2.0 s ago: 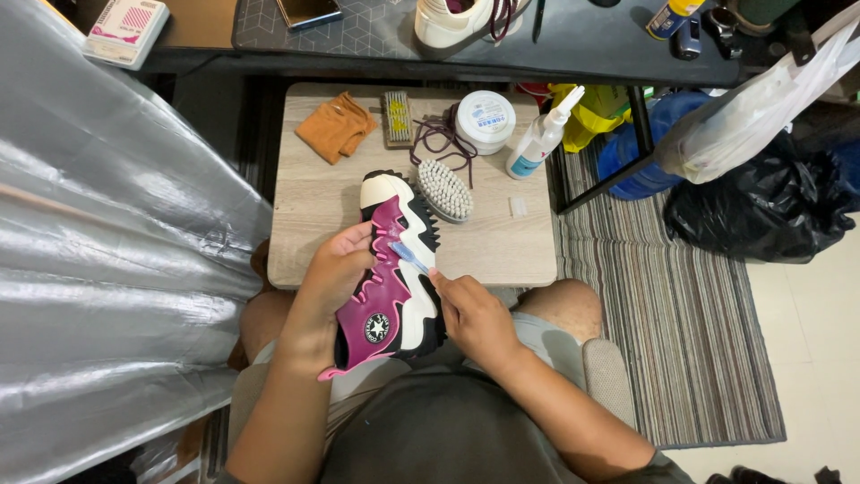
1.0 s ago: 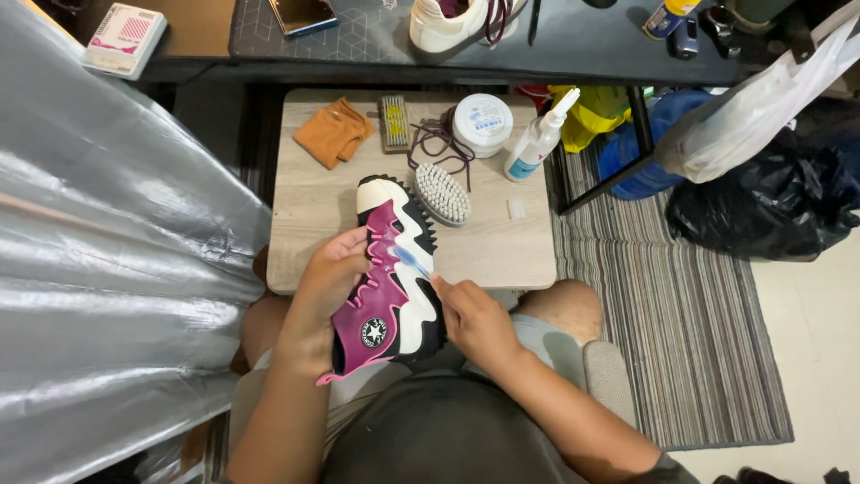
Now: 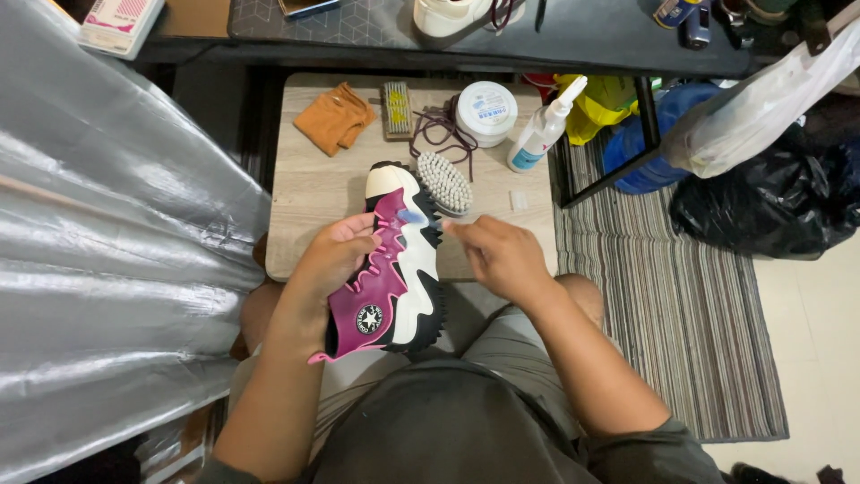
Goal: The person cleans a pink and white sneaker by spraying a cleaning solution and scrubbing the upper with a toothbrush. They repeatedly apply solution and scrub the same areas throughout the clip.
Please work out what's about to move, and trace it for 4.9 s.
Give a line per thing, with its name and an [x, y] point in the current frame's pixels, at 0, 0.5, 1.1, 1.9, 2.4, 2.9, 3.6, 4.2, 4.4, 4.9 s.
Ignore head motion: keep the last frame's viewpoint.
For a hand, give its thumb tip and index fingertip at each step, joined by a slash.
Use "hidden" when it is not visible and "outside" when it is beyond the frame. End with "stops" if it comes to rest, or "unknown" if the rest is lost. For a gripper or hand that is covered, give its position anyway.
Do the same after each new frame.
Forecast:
pink and white sneaker: [390, 269] [388, 268] [393, 268] [394, 272] [400, 274] stops
blue toothbrush: [430, 222] [436, 226] [436, 226] [432, 237] [426, 230] [427, 226] [422, 236] [425, 247] [410, 234] [412, 229]
right hand: [467, 244]/[453, 238] [473, 246]/[459, 237] [469, 250]/[455, 239] [463, 265]/[447, 250] [453, 261]/[440, 245] [454, 257]/[440, 239] [453, 265]/[439, 249] [456, 274]/[441, 261] [444, 261]/[426, 244] [446, 258]/[427, 238]

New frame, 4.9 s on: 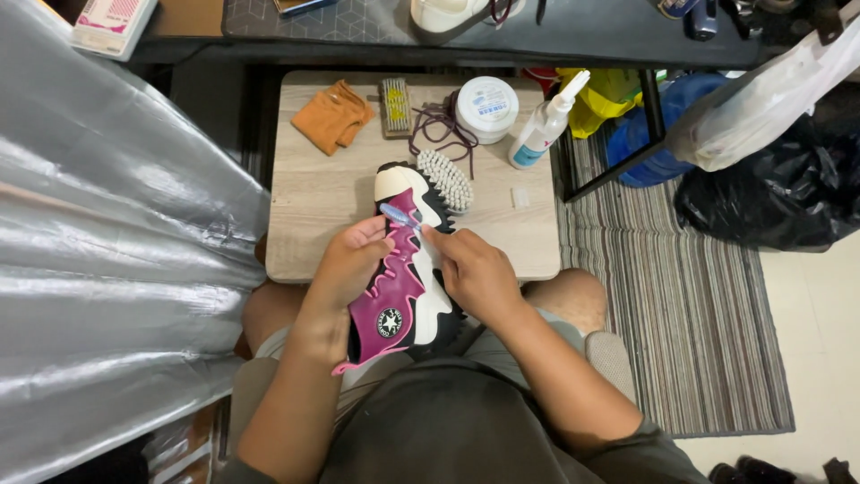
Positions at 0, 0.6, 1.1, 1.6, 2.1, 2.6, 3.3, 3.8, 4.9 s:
blue toothbrush: [413, 225] [433, 231] [441, 226] [448, 223] [442, 223] [439, 230] [448, 230] [434, 228] [435, 237]
right hand: [448, 253]/[428, 234] [469, 264]/[452, 246] [475, 259]/[459, 240] [481, 254]/[467, 238] [473, 254]/[459, 237] [469, 260]/[455, 245] [479, 260]/[466, 248] [464, 259]/[449, 242] [465, 266]/[452, 252]

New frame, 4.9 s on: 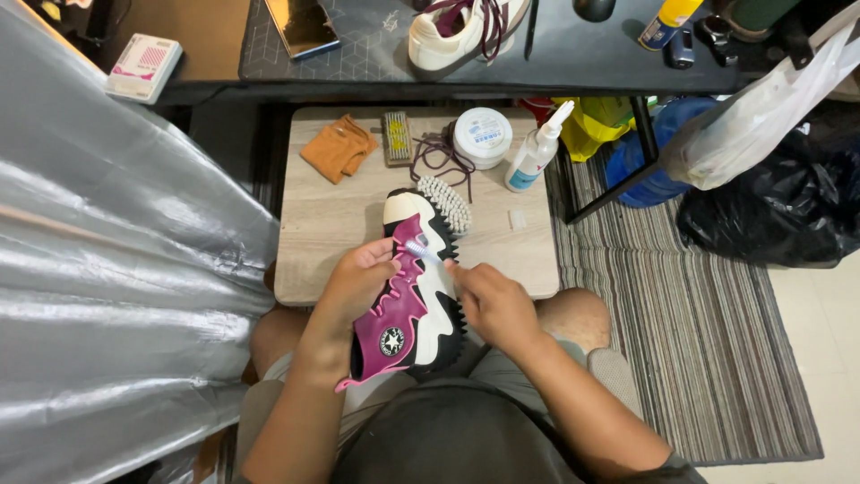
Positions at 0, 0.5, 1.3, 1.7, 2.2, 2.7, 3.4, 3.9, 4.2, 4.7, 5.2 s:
blue toothbrush: [434, 259] [435, 258] [441, 268] [441, 280] [444, 274] [435, 271] [434, 262] [438, 266] [430, 267] [429, 244] [428, 243]
right hand: [463, 287]/[450, 274] [469, 278]/[454, 271] [470, 295]/[455, 283] [468, 304]/[457, 293] [471, 300]/[460, 288] [464, 298]/[450, 284] [468, 294]/[449, 273] [472, 307]/[456, 278] [462, 313]/[444, 280] [458, 292]/[441, 265] [456, 285]/[438, 251]

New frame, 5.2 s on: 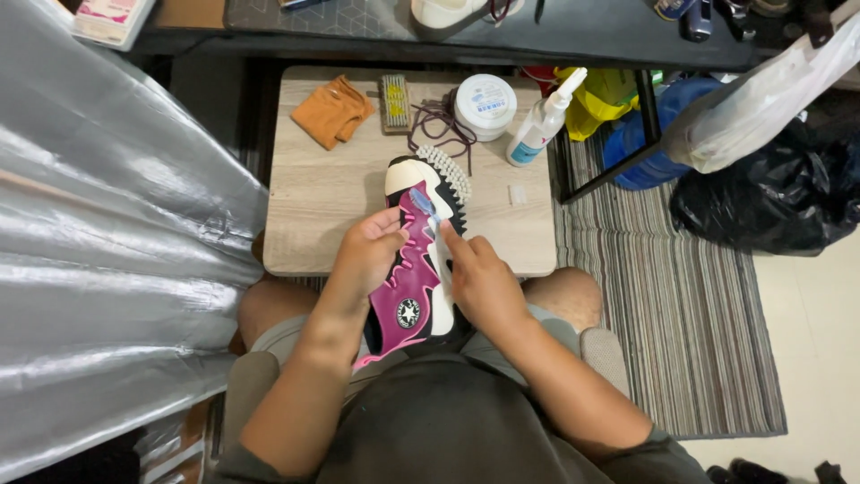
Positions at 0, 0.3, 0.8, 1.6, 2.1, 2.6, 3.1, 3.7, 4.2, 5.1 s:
blue toothbrush: [434, 216] [439, 246] [437, 238] [437, 239] [455, 230] [431, 247] [454, 232] [450, 232] [454, 239] [441, 228]
left hand: [407, 238]/[412, 211] [415, 243]/[420, 210] [422, 253]/[430, 210] [418, 247]/[427, 214] [418, 254]/[427, 210] [418, 252]/[431, 213] [409, 228]/[431, 204] [403, 219]/[433, 203] [418, 247]/[421, 215] [412, 247]/[420, 215]
right hand: [461, 261]/[444, 225] [478, 297]/[459, 268] [472, 280]/[451, 250] [480, 278]/[459, 254] [489, 266]/[475, 247] [456, 288]/[442, 265] [475, 271]/[467, 250] [471, 273]/[461, 253] [480, 291]/[469, 258] [466, 276]/[458, 241]

